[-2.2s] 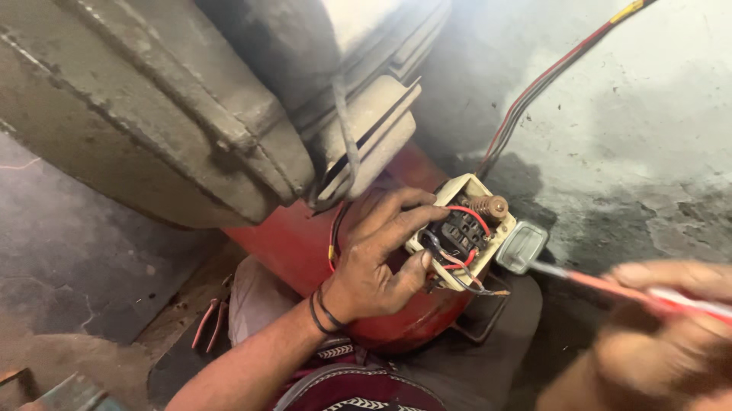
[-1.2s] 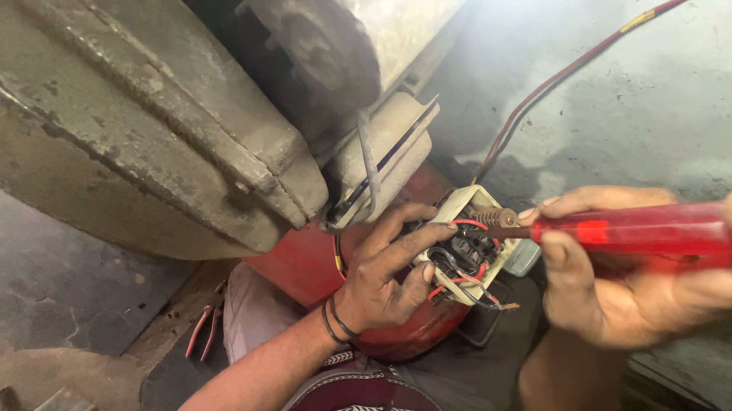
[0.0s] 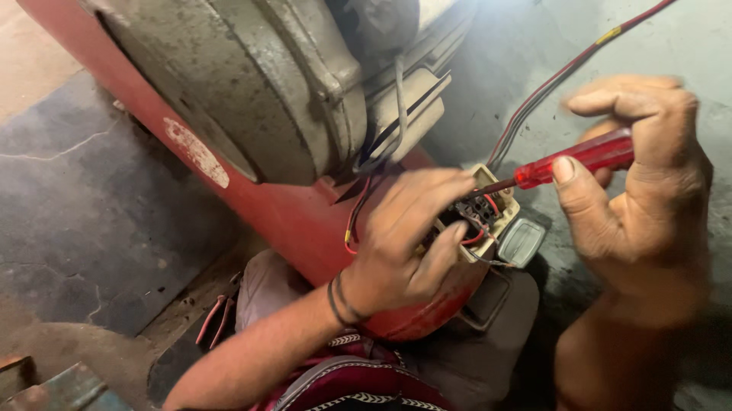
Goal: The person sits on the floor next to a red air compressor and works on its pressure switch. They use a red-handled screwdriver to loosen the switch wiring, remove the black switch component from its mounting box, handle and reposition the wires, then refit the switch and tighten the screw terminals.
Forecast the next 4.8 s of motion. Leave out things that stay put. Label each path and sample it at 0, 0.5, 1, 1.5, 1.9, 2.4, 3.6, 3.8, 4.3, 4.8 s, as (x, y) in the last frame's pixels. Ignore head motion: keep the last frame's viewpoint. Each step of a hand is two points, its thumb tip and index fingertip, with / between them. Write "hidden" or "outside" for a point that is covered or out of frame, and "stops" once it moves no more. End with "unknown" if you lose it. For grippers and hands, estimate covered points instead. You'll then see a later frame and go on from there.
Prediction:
red-handled screwdriver: (542, 171) (556, 182) (547, 173) (548, 185) (548, 172) (548, 171) (572, 174) (581, 177) (582, 165) (586, 178)
left hand: (454, 227)/(460, 184) (543, 205)/(546, 165) (548, 207)/(535, 166) (554, 209)/(542, 176) (519, 202)/(519, 165) (343, 244)/(343, 232) (343, 242)/(340, 227) stops
right hand: (555, 157)/(604, 127) (582, 164)/(607, 135) (557, 158)/(607, 117) (574, 188)/(603, 157) (560, 158)/(605, 115) (562, 160)/(596, 128) (601, 153)/(619, 126) (611, 173)/(630, 137) (624, 170)/(652, 128) (615, 163)/(645, 139)

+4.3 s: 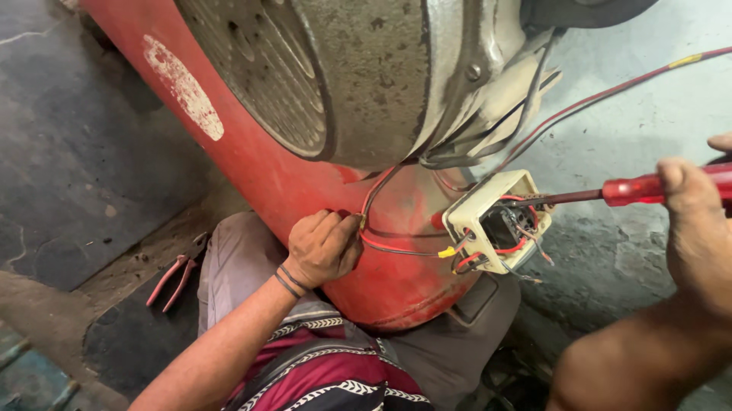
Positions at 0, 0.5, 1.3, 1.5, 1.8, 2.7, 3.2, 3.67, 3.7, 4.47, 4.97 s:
red-handled screwdriver: (622, 192) (625, 206) (624, 202) (625, 198) (627, 192) (628, 192) (628, 197) (627, 193) (628, 191) (629, 193) (631, 205)
right hand: (667, 207)/(705, 171) (662, 198)/(696, 180) (646, 216)/(664, 193) (663, 197)/(703, 175) (671, 204)/(704, 166) (676, 190)/(700, 159) (669, 202)/(701, 162) (667, 193)/(698, 160) (672, 189)/(711, 154) (666, 194)/(700, 169) (692, 227)/(687, 197)

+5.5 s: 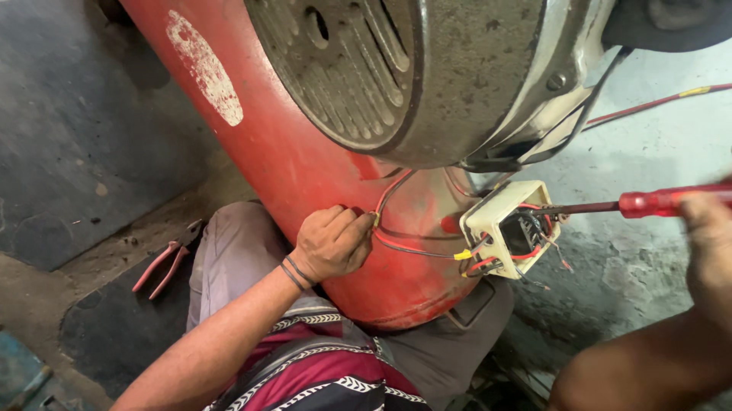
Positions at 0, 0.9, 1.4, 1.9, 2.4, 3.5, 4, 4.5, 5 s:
red-handled screwdriver: (637, 221) (639, 216) (641, 215) (651, 214) (641, 237) (642, 224) (638, 224) (657, 224) (646, 209)
left hand: (365, 227)/(373, 214) (438, 259)/(436, 220) (515, 237)/(529, 189) (513, 246)/(546, 215) (512, 243)/(550, 206) (630, 218)/(645, 232) (629, 199)/(627, 228) (631, 223)/(636, 236) (637, 234)/(640, 221)

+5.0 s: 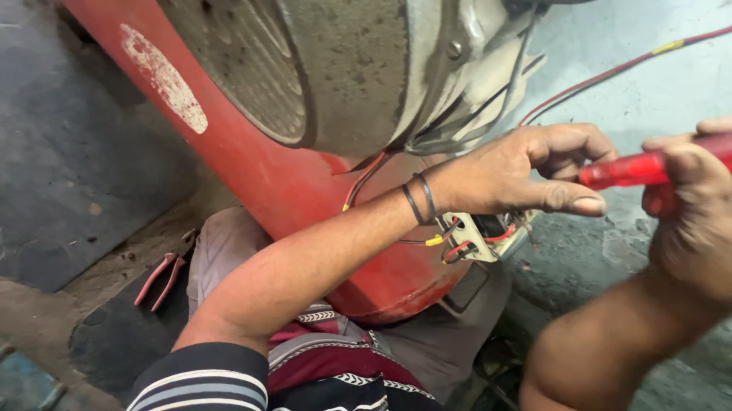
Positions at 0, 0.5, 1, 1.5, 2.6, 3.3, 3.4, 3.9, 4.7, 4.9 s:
red-handled screwdriver: (615, 174) (620, 185) (618, 182) (630, 196) (612, 191) (608, 191) (617, 192) (633, 193) (625, 179) (617, 193)
left hand: (602, 201)/(610, 187) (578, 181)/(594, 201) (579, 159)/(583, 178) (420, 242)/(418, 209) (400, 252)/(396, 215) stops
right hand: (698, 154)/(675, 155) (690, 189)/(682, 161) (690, 171)/(703, 147) (680, 184)/(685, 173) (646, 192)/(646, 186) (656, 204)/(662, 185) (677, 184)/(684, 175) (707, 179)/(680, 196) (671, 178)/(669, 181) (639, 177)/(632, 173)

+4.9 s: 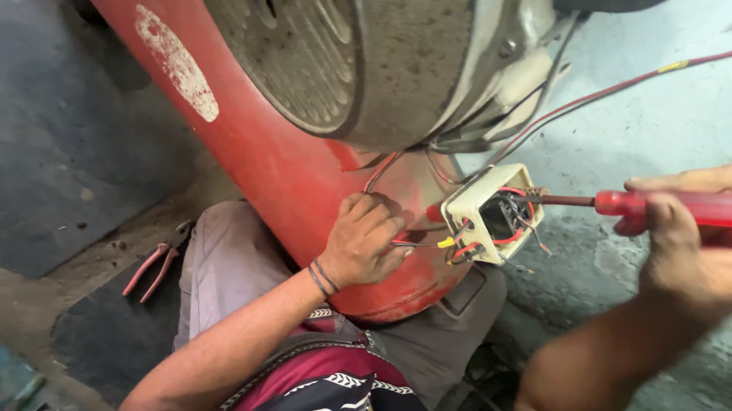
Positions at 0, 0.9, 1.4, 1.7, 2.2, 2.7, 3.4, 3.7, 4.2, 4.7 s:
red-handled screwdriver: (622, 203) (642, 261) (638, 263) (624, 294) (477, 278) (485, 278) (490, 272) (620, 290) (641, 266) (630, 248)
left hand: (405, 252)/(405, 219) (412, 250)/(405, 225) (414, 252)/(408, 227) (417, 256)/(408, 226) (561, 246)/(605, 221) (536, 226)/(580, 212) (485, 226)/(543, 199) (508, 243)/(565, 199) (376, 256)/(386, 224) (371, 253)/(380, 227)
right hand: (645, 188)/(637, 185) (666, 270)/(709, 252) (656, 272)/(710, 249) (661, 297)/(699, 277) (489, 265)/(510, 248) (501, 264)/(515, 243) (517, 267)/(525, 239) (637, 314)/(691, 295) (641, 279)/(717, 263) (631, 262)/(709, 241)

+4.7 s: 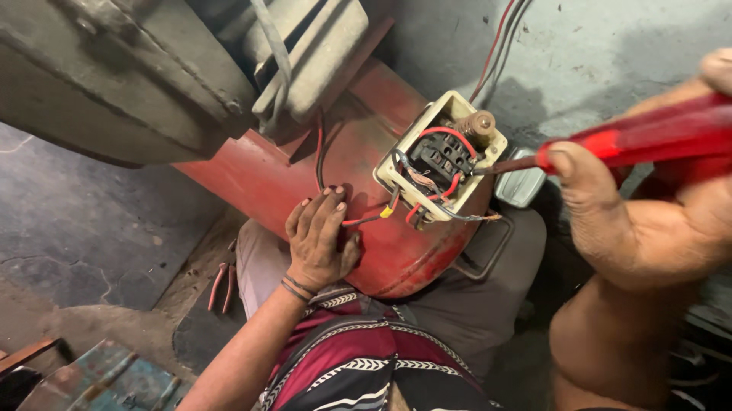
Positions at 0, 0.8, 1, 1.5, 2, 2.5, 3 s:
red-handled screwdriver: (583, 151) (562, 158) (556, 154) (572, 156) (532, 87) (522, 99) (529, 110)
left hand: (352, 230)/(340, 204) (354, 230)/(344, 205) (354, 228)/(344, 204) (349, 229)/(341, 204) (343, 221)/(337, 202) stops
right hand: (591, 170)/(706, 101) (558, 141)/(630, 95) (542, 107)/(547, 114) (591, 160)/(599, 161) (533, 89)/(557, 85) (524, 96)/(550, 91) (525, 117)/(556, 99)

